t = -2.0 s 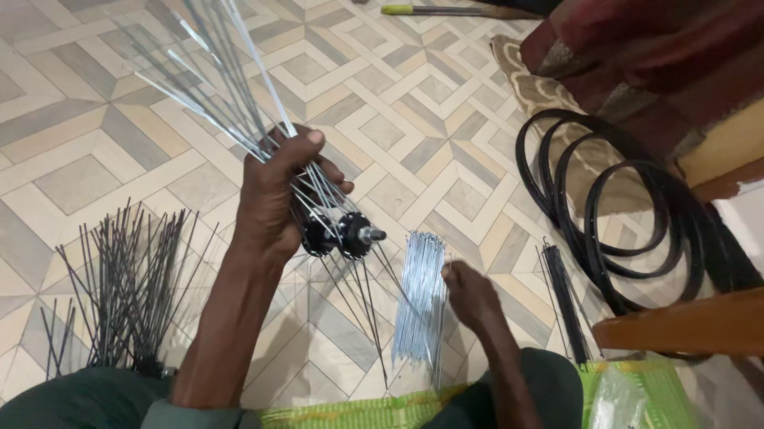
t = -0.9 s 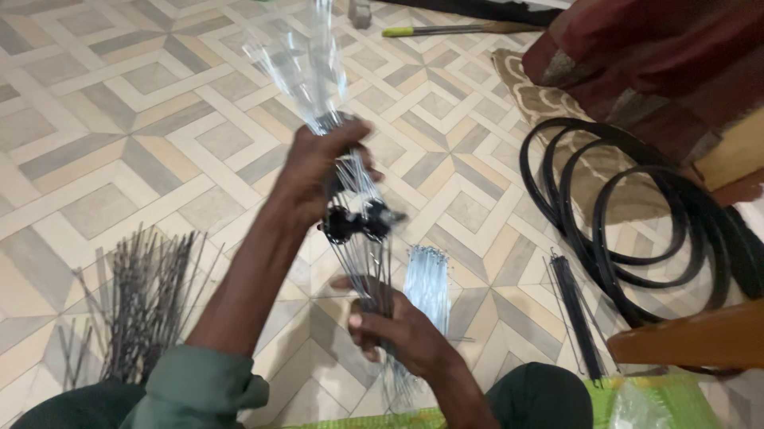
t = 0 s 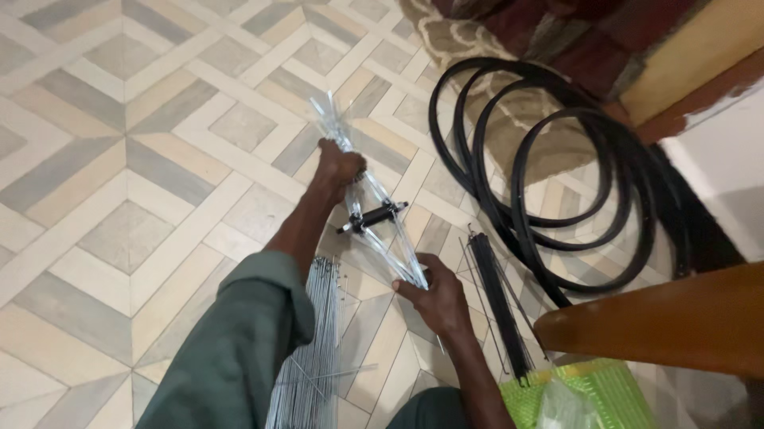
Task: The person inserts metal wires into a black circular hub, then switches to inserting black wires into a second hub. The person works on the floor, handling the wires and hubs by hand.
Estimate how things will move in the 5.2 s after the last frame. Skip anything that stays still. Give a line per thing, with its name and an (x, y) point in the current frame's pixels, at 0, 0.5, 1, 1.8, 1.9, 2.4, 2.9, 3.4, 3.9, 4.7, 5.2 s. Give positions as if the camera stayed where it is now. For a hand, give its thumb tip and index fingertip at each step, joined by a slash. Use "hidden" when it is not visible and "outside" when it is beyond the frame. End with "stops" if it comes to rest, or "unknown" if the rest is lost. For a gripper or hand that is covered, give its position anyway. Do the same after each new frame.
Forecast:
black hub with silver spokes: (375, 216) (398, 189) (419, 205) (494, 259) stops
left hand: (363, 161)/(334, 148) (388, 135)/(354, 111) (328, 178)/(321, 162) (169, 256)/(162, 244) (160, 244)/(146, 236) (39, 233)/outside (161, 252)/(148, 243) (189, 257)/(182, 247) (99, 230)/(93, 222) outside/(38, 426) outside/(77, 412)
right hand: (395, 284)/(414, 262) (409, 260)/(429, 234) (433, 248)/(443, 225) (344, 358)/(358, 326) (322, 393)/(332, 359) (334, 405)/(335, 382) (363, 392)/(357, 377) (402, 327)/(411, 320) (411, 316)/(417, 311) (389, 335)/(390, 325) (378, 343)/(377, 337)

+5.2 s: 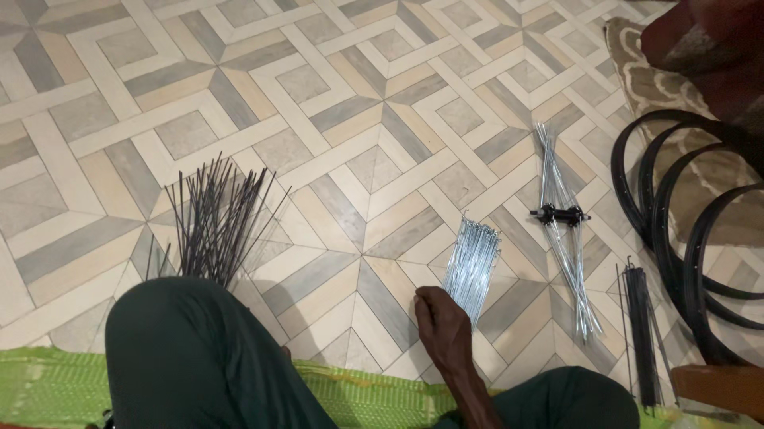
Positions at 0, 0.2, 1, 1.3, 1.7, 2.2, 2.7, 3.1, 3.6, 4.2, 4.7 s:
black hub with black spokes: hidden hidden hidden hidden (232, 82) (393, 196) (407, 207) (460, 189) (439, 188) (389, 175) (398, 158)
left hand: (193, 323)/(162, 292) (199, 322)/(169, 290) (210, 291)/(179, 254) (220, 243)/(188, 197) (191, 145)/(173, 55) (354, 214)/(395, 139) (366, 227)/(409, 168) (408, 226)/(382, 155) (327, 210)/(441, 193) (374, 95)/(380, 99) (424, 104)/(403, 69)
right hand: (420, 300)/(420, 294) (417, 301)/(418, 294) (426, 304)/(427, 298) (433, 298)/(435, 291) (402, 282)/(450, 216) (367, 258)/(433, 132) (391, 252)/(408, 179) (436, 230)/(473, 169) (428, 232)/(466, 171) (375, 206)/(398, 164) (386, 186)/(418, 150)

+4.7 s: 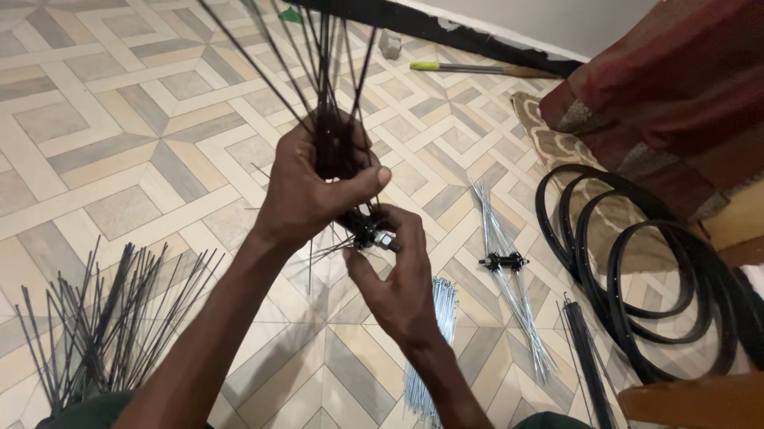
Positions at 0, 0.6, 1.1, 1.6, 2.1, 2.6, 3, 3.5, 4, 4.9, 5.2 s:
black hub with black spokes: (358, 224) (330, 210) (329, 210) (348, 213) (345, 231) (336, 232) (334, 236) (332, 225) (333, 220) (326, 219) (333, 215)
left hand: (381, 176)/(359, 145) (328, 144)/(311, 134) (323, 141)/(306, 133) (332, 148)/(323, 155) (338, 163)/(326, 165) (333, 167)/(313, 165) (328, 166)/(319, 162) (305, 151)/(305, 156) (302, 145)/(302, 155) (300, 144)/(294, 152) (300, 142)/(292, 149)
right hand: (347, 251)/(375, 213) (351, 259)/(375, 223) (366, 283)/(383, 244) (554, 293)/(521, 287) (509, 155)/(489, 152) (471, 182)/(467, 181) (519, 141)/(512, 141) (458, 145)/(461, 136) (453, 104)/(448, 140) (456, 203)/(466, 201) (445, 251)/(455, 242)

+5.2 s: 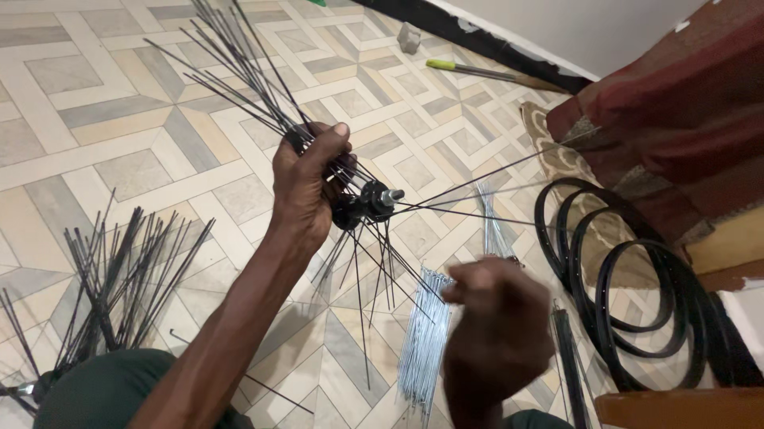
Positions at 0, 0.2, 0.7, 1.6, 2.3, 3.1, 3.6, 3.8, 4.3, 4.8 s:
black hub with black spokes: (363, 206) (363, 211) (366, 214) (359, 221) (375, 232) (370, 210) (363, 228) (363, 235) (361, 214) (359, 211)
left hand: (342, 131)/(330, 137) (347, 134)/(334, 137) (363, 145)/(339, 140) (383, 165)/(367, 137) (379, 163)/(358, 156) (339, 136)/(332, 140) (358, 143)/(352, 150) (362, 146)/(359, 154) (337, 121)/(337, 131) (334, 119)/(331, 127)
right hand: (486, 255)/(496, 248) (439, 244)/(455, 208) (422, 241)/(429, 217) (523, 288)/(526, 282) (566, 178)/(568, 141) (577, 200)/(601, 181) (681, 178)/(651, 144) (498, 144)/(490, 129) (394, 247)/(416, 212) (403, 247)/(409, 234)

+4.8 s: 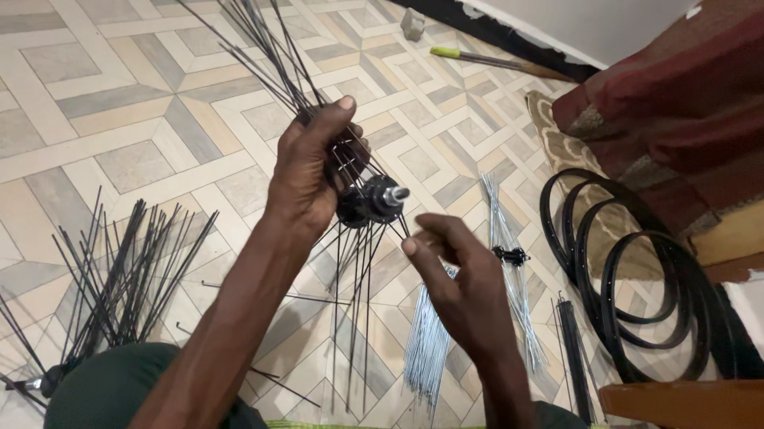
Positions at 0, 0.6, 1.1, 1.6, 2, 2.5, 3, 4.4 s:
black hub with black spokes: (369, 203) (372, 184) (370, 185) (384, 211) (381, 177) (363, 178) (353, 180) (363, 227)
left hand: (344, 109)/(339, 116) (328, 102)/(312, 108) (317, 116)/(318, 125) (367, 128)/(356, 136) (316, 98)/(322, 113) (294, 97)/(301, 119) (293, 85)/(303, 99) (360, 125)/(358, 136)
right hand: (414, 240)/(419, 226) (361, 352)/(365, 307) (477, 274)/(469, 267) (505, 205)/(493, 198) (434, 213)/(460, 193) (445, 284)/(458, 260) (489, 365)/(486, 343) (596, 288)/(564, 264)

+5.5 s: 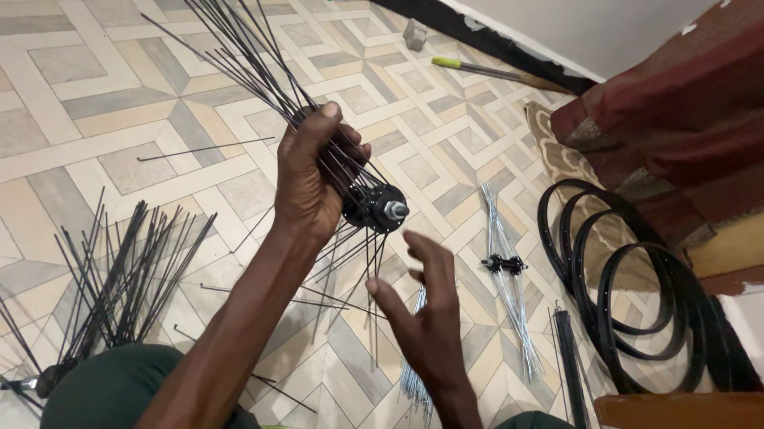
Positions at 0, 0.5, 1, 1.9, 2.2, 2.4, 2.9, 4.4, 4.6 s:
black hub with black spokes: (374, 206) (368, 208) (371, 204) (377, 216) (401, 235) (392, 224) (401, 220) (389, 225) (371, 191)
left hand: (329, 111)/(331, 116) (310, 119)/(319, 129) (323, 115)/(326, 126) (359, 122)/(356, 128) (385, 140)/(381, 147) (363, 129)/(364, 139) (362, 120)/(368, 128) (398, 128)/(382, 131) (308, 106)/(315, 105)
right hand: (369, 286)/(406, 238) (395, 272)/(375, 253) (358, 266)/(390, 239) (643, 362)/(597, 299) (507, 251)/(504, 244) (404, 277)/(427, 226) (404, 257)/(446, 205) (342, 272)/(343, 254) (393, 271)/(394, 246)

